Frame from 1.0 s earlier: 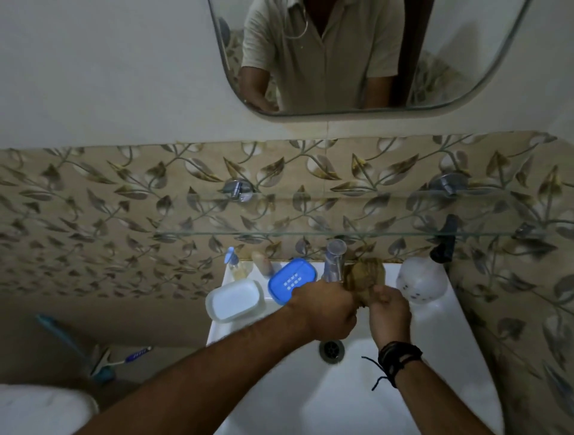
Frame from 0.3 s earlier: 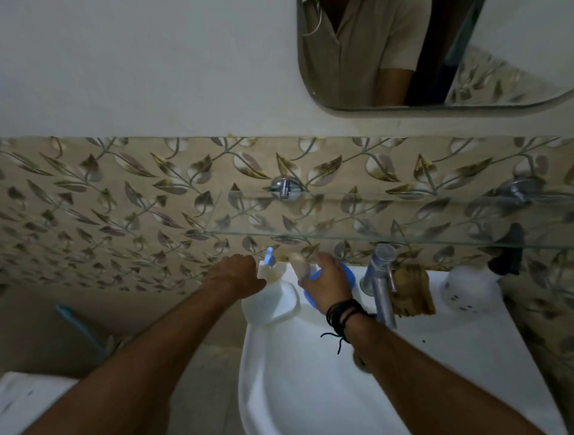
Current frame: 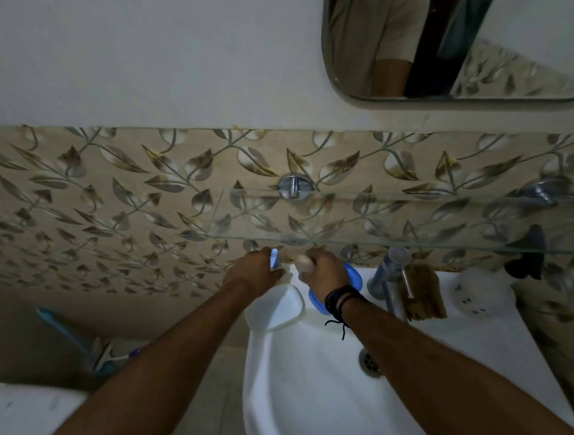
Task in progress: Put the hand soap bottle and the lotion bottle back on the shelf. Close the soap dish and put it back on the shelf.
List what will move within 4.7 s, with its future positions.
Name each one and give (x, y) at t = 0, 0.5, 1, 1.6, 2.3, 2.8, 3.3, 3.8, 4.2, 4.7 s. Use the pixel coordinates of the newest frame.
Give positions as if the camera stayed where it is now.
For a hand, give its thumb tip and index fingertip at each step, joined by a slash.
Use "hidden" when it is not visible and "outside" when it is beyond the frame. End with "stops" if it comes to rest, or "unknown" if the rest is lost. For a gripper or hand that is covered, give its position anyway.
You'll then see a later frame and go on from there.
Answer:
clear hand soap bottle with blue pump: (274, 266) (256, 284) (265, 165) (265, 173) (264, 180) stops
cream lotion bottle: (304, 265) (290, 297) (334, 155) (328, 175) stops
white soap dish lid: (274, 308) (274, 308) (274, 308) (274, 308) (274, 308) (274, 308) (281, 312) (290, 309) (323, 297) (344, 294)
blue soap dish base: (339, 285) (339, 285) (339, 285) (339, 285) (339, 285) (339, 285) (335, 288) (334, 297) (344, 278) (371, 271)
left hand: (284, 270)/(271, 258) (263, 299)/(253, 285) (272, 165)/(250, 157) (277, 179)/(269, 145) (269, 200)/(232, 164) (276, 322)/(259, 295) (275, 301)/(269, 283) (286, 293)/(279, 293) (329, 287)/(327, 290) (341, 255)/(335, 271)
right hand: (299, 274)/(306, 262) (283, 300)/(294, 298) (323, 156)/(339, 138) (324, 187)/(334, 159) (361, 154)/(382, 110) (318, 314)/(327, 290) (329, 293)/(362, 285) (338, 290)/(344, 287) (338, 290)/(345, 280) (354, 267)/(365, 244)

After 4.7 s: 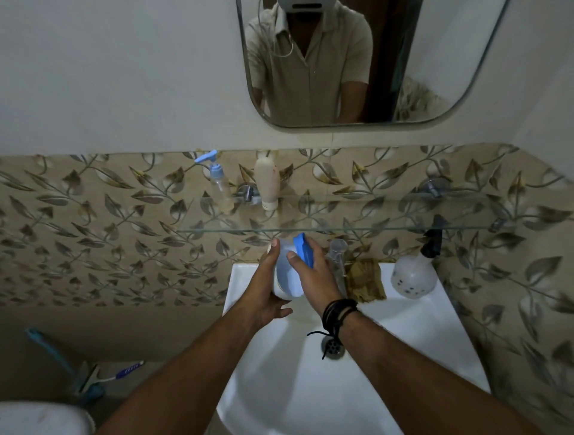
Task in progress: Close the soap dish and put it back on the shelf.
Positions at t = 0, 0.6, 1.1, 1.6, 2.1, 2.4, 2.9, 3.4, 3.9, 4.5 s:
white soap dish lid: (286, 273) (291, 264) (298, 261) (338, 259) (376, 197) (378, 185) (387, 166) (385, 166) (362, 188) (355, 194)
blue soap dish base: (304, 252) (295, 248) (307, 265) (346, 293) (369, 244) (398, 210) (395, 195) (400, 191) (370, 208) (362, 214)
left hand: (278, 239)/(284, 259) (288, 230)/(306, 243) (294, 236)/(304, 238) (356, 257)/(332, 232) (381, 217)/(365, 160) (383, 205)/(372, 152) (390, 202)/(392, 138) (381, 202)/(367, 142) (351, 215)/(346, 160) (339, 215)/(327, 186)
right hand: (289, 249)/(302, 235) (291, 232)/(292, 223) (308, 238)/(294, 239) (352, 251)/(323, 251) (395, 195)/(349, 190) (409, 180)/(365, 169) (381, 152)/(365, 156) (410, 148)/(370, 157) (372, 171)/(371, 186) (363, 183)/(370, 195)

